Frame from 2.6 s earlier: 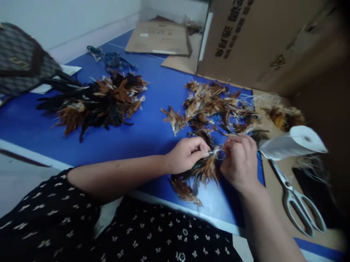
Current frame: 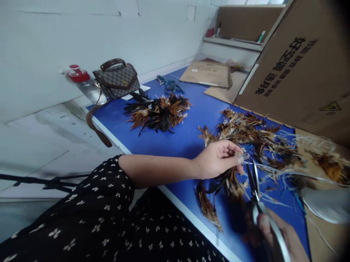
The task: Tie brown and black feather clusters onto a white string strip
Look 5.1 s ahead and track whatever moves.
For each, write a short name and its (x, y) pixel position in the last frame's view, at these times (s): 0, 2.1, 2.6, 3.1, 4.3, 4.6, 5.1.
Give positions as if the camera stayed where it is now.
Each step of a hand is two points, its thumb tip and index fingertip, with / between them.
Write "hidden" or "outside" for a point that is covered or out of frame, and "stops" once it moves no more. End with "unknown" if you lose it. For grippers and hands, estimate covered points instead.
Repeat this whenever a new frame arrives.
tied black and brown feather bundle: (229, 180) (180, 130) stops
white-handled scissors: (258, 204) outside stops
white string spool: (330, 205) (330, 205) (330, 205) (330, 205) (261, 143) (259, 151) (237, 149)
dark brown feather cluster: (208, 209) (222, 183) hidden hidden hidden hidden hidden
pile of loose brown feathers: (252, 137) (252, 137) (252, 137) (252, 137) (266, 143) (248, 129) (245, 133)
left hand: (250, 162)/(241, 155) (216, 184)/(216, 189) (227, 141)/(228, 142) (235, 159)/(241, 153) (253, 165)/(247, 141) (245, 179)/(247, 147) (228, 176)/(238, 158)
right hand: (253, 217)/(251, 229) (252, 213)/(247, 208) (294, 213)/(296, 208) (330, 201)/outside (271, 153)/(281, 150) (249, 143)/(257, 136) (253, 135)/(258, 131)

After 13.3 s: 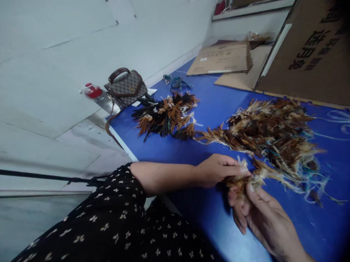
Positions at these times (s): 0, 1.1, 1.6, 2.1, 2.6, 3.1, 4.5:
pale tan feather cluster: (241, 182) (244, 177) (243, 175) (245, 176) (239, 176) (240, 178) (239, 181)
left hand: (256, 173)/(250, 179) (245, 178)/(241, 181) (247, 179)/(242, 184) (247, 182)/(242, 187) (249, 180)/(241, 184) (248, 186)/(236, 185) (255, 185)/(239, 194)
right hand: (245, 187)/(242, 207) (250, 182)/(251, 178) (249, 182)/(249, 182) (254, 184)/(254, 185) (245, 186)/(251, 182) (244, 182)/(247, 182) (248, 188)/(257, 183)

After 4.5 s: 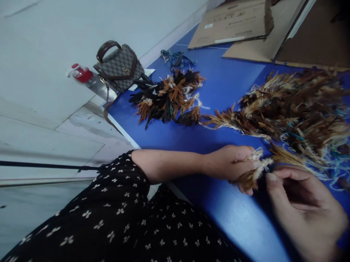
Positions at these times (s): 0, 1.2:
left hand: (278, 174)/(256, 183) (276, 174)/(256, 172)

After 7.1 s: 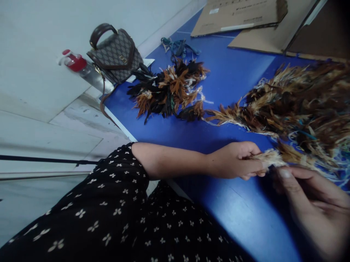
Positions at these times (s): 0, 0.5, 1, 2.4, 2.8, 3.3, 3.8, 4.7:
golden brown feather cluster: (293, 154) (293, 154) (293, 154) (294, 152) (273, 163) (261, 167) (257, 172) (257, 173)
pale tan feather cluster: (268, 159) (264, 159) (265, 161) (261, 156) (258, 172) (255, 180) (248, 180) (247, 181)
left hand: (273, 172)/(261, 163) (261, 167)/(257, 168) (268, 170)/(260, 168) (270, 162)/(258, 164) (278, 178)/(262, 173) (272, 181)/(273, 180) (269, 180)/(261, 186) (276, 175)/(263, 185)
right hand: (279, 176)/(279, 170) (268, 181)/(268, 177) unknown

